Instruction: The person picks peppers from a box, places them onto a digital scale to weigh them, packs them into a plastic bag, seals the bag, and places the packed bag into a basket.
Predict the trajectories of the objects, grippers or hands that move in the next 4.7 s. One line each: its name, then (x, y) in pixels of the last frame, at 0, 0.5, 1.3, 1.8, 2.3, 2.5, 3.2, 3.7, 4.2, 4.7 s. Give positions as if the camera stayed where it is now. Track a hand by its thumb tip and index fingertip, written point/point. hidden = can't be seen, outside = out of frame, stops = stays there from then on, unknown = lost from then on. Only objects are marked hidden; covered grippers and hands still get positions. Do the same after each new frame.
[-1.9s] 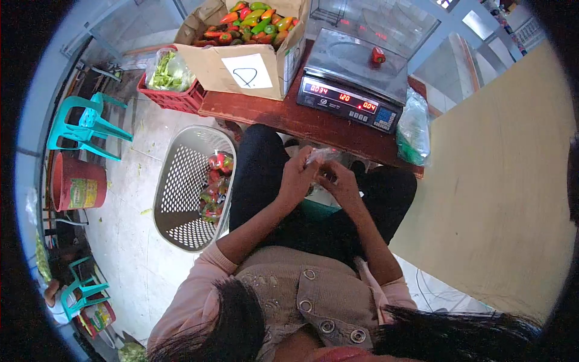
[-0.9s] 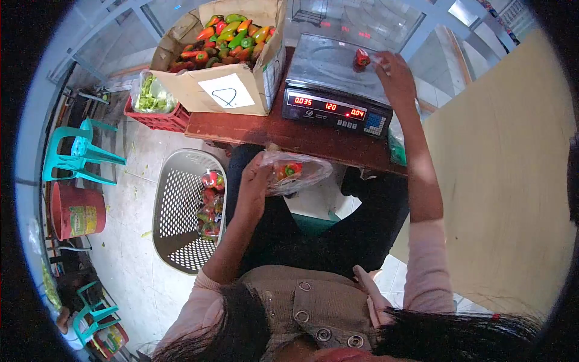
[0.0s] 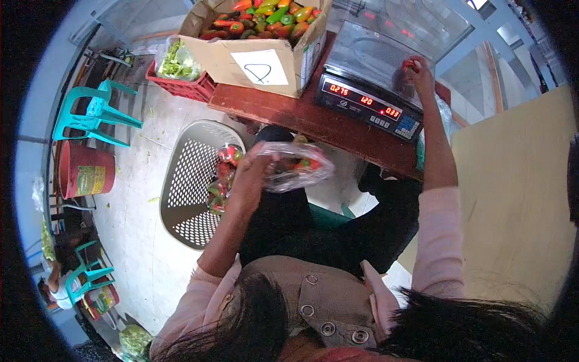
clear plastic bag of peppers: (295, 167) (319, 175) (316, 167) (314, 173) (327, 210) (331, 218) (335, 221) (326, 208) (335, 215) (327, 221)
red pepper: (410, 67) (340, 180) hidden hidden hidden hidden hidden hidden hidden hidden
left hand: (270, 154)/(272, 148) (314, 160)/(320, 161) (321, 177)/(323, 183) (316, 178)/(315, 186) (313, 175)/(310, 179) (337, 207)/(330, 199) (328, 202)/(329, 200) (324, 205)/(332, 194) (336, 210)/(340, 191) (309, 194)/(311, 180)
right hand: (406, 69)/(409, 59) (351, 194)/(345, 169) (306, 182)/(311, 170) (303, 189)/(308, 181) (330, 207)/(334, 194) (327, 201)/(330, 188) (372, 227)/(380, 204) (437, 213)/(445, 199) (341, 194)/(329, 214) (400, 211)/(381, 212)

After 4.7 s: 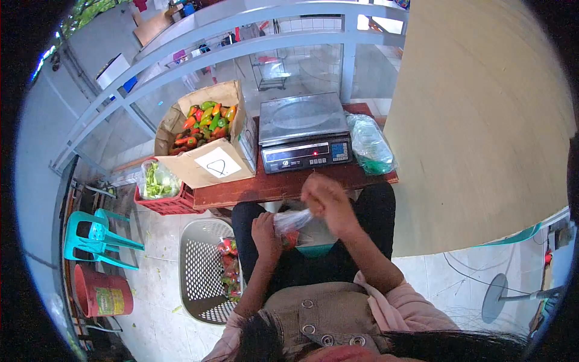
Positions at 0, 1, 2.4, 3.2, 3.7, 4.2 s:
clear plastic bag of peppers: (289, 231) (283, 233) (295, 231) (297, 231) (304, 231) (296, 218)
left hand: (279, 227)/(274, 216) (274, 227)/(269, 216) (289, 224)/(288, 217) (290, 220)/(292, 215) (292, 224)/(293, 219) (289, 217)/(288, 211)
right hand: (311, 188)/(306, 198) (290, 224)/(287, 215) (326, 165)/(327, 178) (303, 214)/(298, 205) (310, 226)/(305, 221) (334, 216)/(335, 213)

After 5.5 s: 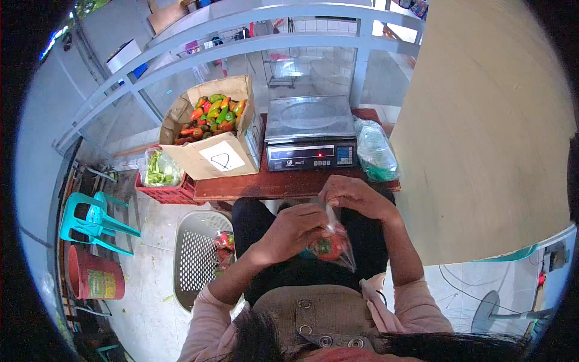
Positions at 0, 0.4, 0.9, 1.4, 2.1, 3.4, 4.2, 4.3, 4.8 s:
clear plastic bag of peppers: (331, 244) (336, 205) (343, 250) (324, 190) (311, 187) (331, 191) (313, 222) (318, 229) (342, 210)
left hand: (327, 234)/(322, 225) (317, 184)/(314, 179) (332, 224)/(329, 215) (308, 194)/(304, 189) (297, 195)/(293, 192) (307, 189)/(304, 191) (312, 214)/(308, 209) (314, 214)/(310, 209) (323, 195)/(320, 198)
right hand: (333, 205)/(330, 202) (315, 208)/(306, 218) (345, 200)/(338, 197) (330, 211)/(328, 223) (314, 203)/(315, 218) (313, 205)/(309, 215) (323, 205)/(327, 202) (326, 202)/(330, 201) (320, 210)/(311, 212)

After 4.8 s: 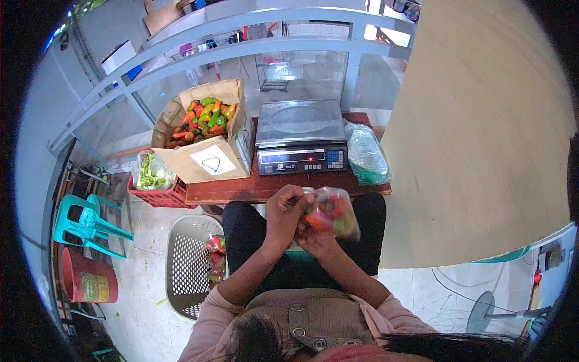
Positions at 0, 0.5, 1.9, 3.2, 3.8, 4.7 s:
clear plastic bag of peppers: (331, 214) (321, 187) (309, 179) stops
left hand: (311, 199)/(308, 202) (306, 198)/(302, 196) (305, 172)/(302, 170) (298, 179)/(300, 168) (304, 169)/(301, 167) (303, 168)/(299, 165)
right hand: (309, 214)/(300, 216) (312, 208)/(314, 209) (308, 165)/(314, 169) (306, 168)/(310, 167) stops

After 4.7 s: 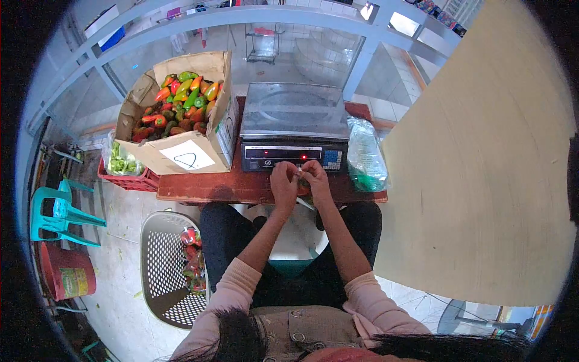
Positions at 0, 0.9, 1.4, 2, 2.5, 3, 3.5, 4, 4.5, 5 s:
clear plastic bag of peppers: (302, 185) (305, 191) (311, 195) (316, 207) (315, 208) (298, 254) (305, 267) (307, 246) (306, 262) (318, 227)
left hand: (297, 172)/(293, 169) (300, 176)/(300, 172) (309, 186)/(307, 177) (312, 190)/(310, 184) (316, 192)/(315, 185) (304, 242)/(300, 236) (308, 254)/(307, 249) (310, 223)/(311, 223) (310, 247)/(307, 243) (296, 212)/(302, 215)
right hand: (301, 172)/(304, 169) (305, 176)/(308, 171) (309, 181)/(312, 183) (321, 180)/(322, 185) (321, 194)/(321, 188) (309, 240)/(310, 245) (320, 256)/(319, 267) (321, 227)/(318, 233) (321, 242)/(321, 250) (343, 224)/(324, 214)

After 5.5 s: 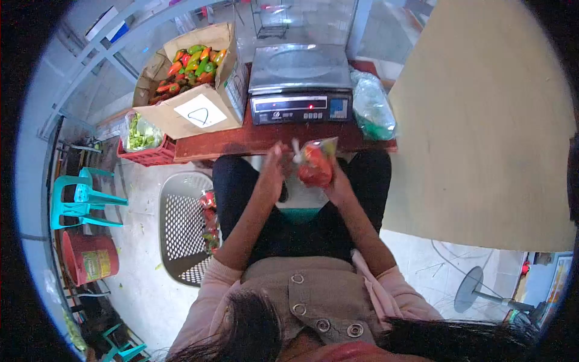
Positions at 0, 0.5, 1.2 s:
clear plastic bag of peppers: (315, 163) (216, 176) (211, 238)
left hand: (276, 151)/(281, 144) (193, 176)/(207, 167) (199, 237)/(208, 233)
right hand: (330, 157)/(315, 153) (344, 156)/(342, 152) (379, 164)/(386, 154)

